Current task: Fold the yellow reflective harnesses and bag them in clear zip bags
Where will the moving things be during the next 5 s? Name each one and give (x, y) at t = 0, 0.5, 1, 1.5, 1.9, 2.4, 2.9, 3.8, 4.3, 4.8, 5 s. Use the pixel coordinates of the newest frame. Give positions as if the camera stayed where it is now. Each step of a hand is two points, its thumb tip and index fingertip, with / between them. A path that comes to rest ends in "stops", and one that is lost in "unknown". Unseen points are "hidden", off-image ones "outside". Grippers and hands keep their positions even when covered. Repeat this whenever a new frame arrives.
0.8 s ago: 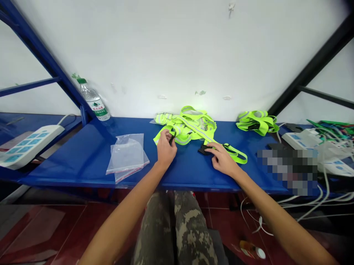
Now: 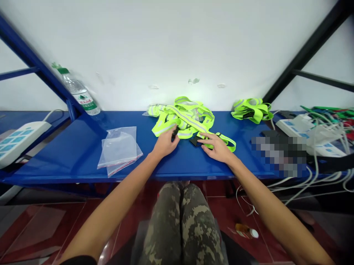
yellow reflective harness with black buckle: (187, 122) (187, 121) (192, 123) (191, 122) (191, 121) (191, 123) (191, 123) (191, 123) (193, 123) (196, 120) (193, 115)
left hand: (178, 136)/(180, 130) (164, 124)/(162, 119) (187, 130)/(187, 132) (185, 136)/(191, 129) (184, 134)/(192, 127) (186, 135)/(195, 130) (190, 139)/(202, 133) (195, 144)/(203, 141) (182, 134)/(191, 123) (178, 104)/(176, 98) (185, 98)/(182, 93)
right hand: (202, 146)/(197, 141) (203, 141)/(201, 136) (207, 142)/(205, 138) (211, 137)/(206, 134) (212, 138)/(207, 134) (208, 137)/(206, 136) (209, 139)/(207, 141) (207, 139)/(207, 140) (200, 145)/(207, 126) (220, 121)/(221, 122) (193, 132)/(199, 125)

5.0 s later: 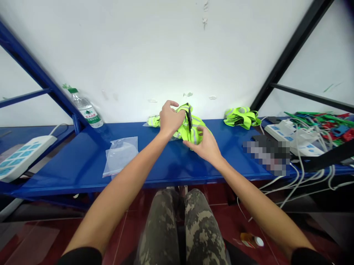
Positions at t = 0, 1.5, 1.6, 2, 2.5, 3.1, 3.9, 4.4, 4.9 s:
yellow reflective harness with black buckle: (188, 125) (186, 134) (187, 135) (186, 138) (191, 146) (187, 148) (182, 117) (186, 143) (185, 143)
left hand: (181, 112)/(178, 107) (159, 110)/(152, 113) (158, 121)/(157, 117) (158, 124)/(154, 127) (185, 142)/(185, 132) (182, 149)/(181, 139) (162, 122)/(169, 118) (183, 162)/(180, 150) (192, 161)/(192, 157)
right hand: (189, 139)/(194, 133) (228, 120)/(234, 111) unknown

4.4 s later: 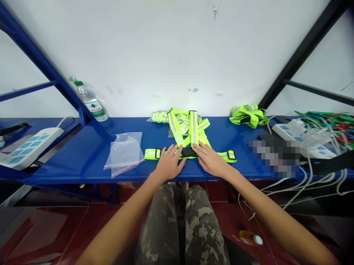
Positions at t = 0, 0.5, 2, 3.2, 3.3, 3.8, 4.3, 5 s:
left hand: (185, 159)/(183, 146) (195, 157)/(195, 153) (182, 146)/(183, 143) (187, 151)/(188, 151) (187, 152)/(188, 152) (190, 151)/(189, 149) (167, 167)/(167, 149) (199, 146)/(196, 138)
right hand: (199, 157)/(192, 148) (201, 159)/(192, 153) (204, 155)/(196, 151) (213, 156)/(208, 150) (213, 156)/(208, 150) (195, 161)/(190, 151) (197, 160)/(189, 152) (197, 161)/(192, 157)

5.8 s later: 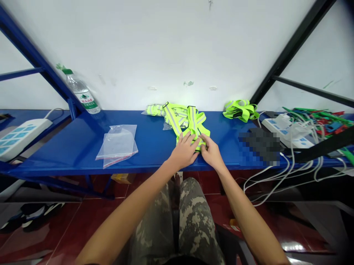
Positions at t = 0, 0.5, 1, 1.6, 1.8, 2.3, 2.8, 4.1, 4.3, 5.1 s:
yellow reflective harness with black buckle: (189, 130) (188, 130) (188, 128) (185, 123) (186, 123) (188, 129) (186, 128) (188, 131) (187, 131) (181, 131)
left hand: (199, 155)/(200, 140) (196, 152)/(195, 142) (190, 154)/(191, 145) (189, 155)/(192, 141) (188, 154)/(192, 143) (188, 149)/(188, 139) (187, 146)/(190, 138) (183, 139)/(183, 138) (183, 139)/(182, 139) (183, 142)/(183, 140)
right hand: (202, 145)/(199, 134) (204, 142)/(202, 135) (184, 151)/(181, 142) (182, 156)/(183, 145) (182, 156)/(183, 144) (194, 152)/(192, 145) (194, 148)/(191, 141) (205, 132)/(208, 128) (203, 130)/(206, 128) (188, 121)/(191, 123)

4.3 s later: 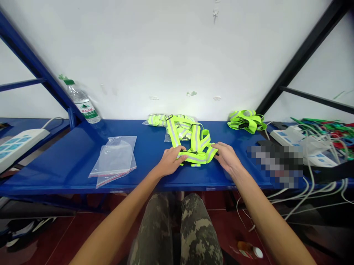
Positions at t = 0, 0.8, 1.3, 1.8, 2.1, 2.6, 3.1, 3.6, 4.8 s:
yellow reflective harness with black buckle: (191, 144) (185, 144) (186, 145) (185, 144) (185, 144) (185, 141) (183, 142) (180, 142) (180, 141)
left hand: (187, 154)/(186, 153) (188, 158)/(187, 155) (186, 156)/(185, 154) (181, 152)/(184, 152) (178, 153)/(180, 152) (183, 153)/(182, 150) (181, 144)/(181, 148) (181, 146)/(181, 145) (180, 145)/(179, 149)
right hand: (209, 144)/(212, 141) (192, 132)/(195, 135) (196, 149)/(189, 150) (192, 154)/(191, 150) (185, 172)/(188, 156) (189, 161)/(187, 156) (191, 152)/(189, 149) (187, 148)/(185, 150) (184, 153)/(184, 151)

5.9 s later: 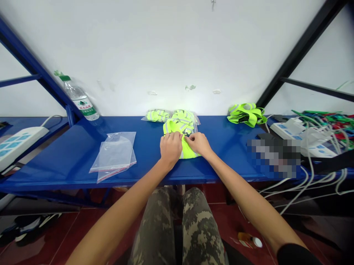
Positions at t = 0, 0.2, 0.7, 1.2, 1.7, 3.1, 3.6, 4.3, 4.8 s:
yellow reflective harness with black buckle: (182, 141) (181, 141) (183, 147) (182, 145) (186, 145) (180, 146) (172, 144) (175, 137) (178, 136)
stack of clear zip bags: (114, 155) (114, 155) (114, 155) (114, 155) (114, 155) (114, 155) (114, 155) (147, 145) (149, 144)
left hand: (181, 136)/(180, 138) (182, 139)/(181, 138) (182, 137)/(183, 137) (170, 128)/(175, 132) (173, 128)/(176, 132) (169, 131)/(173, 132) (158, 131)/(161, 129) (153, 134)/(154, 126) (160, 142)/(159, 140)
right hand: (185, 137)/(189, 145) (186, 138)/(188, 143) (186, 157)/(182, 147) (184, 147)/(187, 148) (184, 139)/(187, 140) (171, 149)/(173, 135) (162, 148)/(165, 137) (168, 142)/(173, 133) (172, 140)/(177, 132)

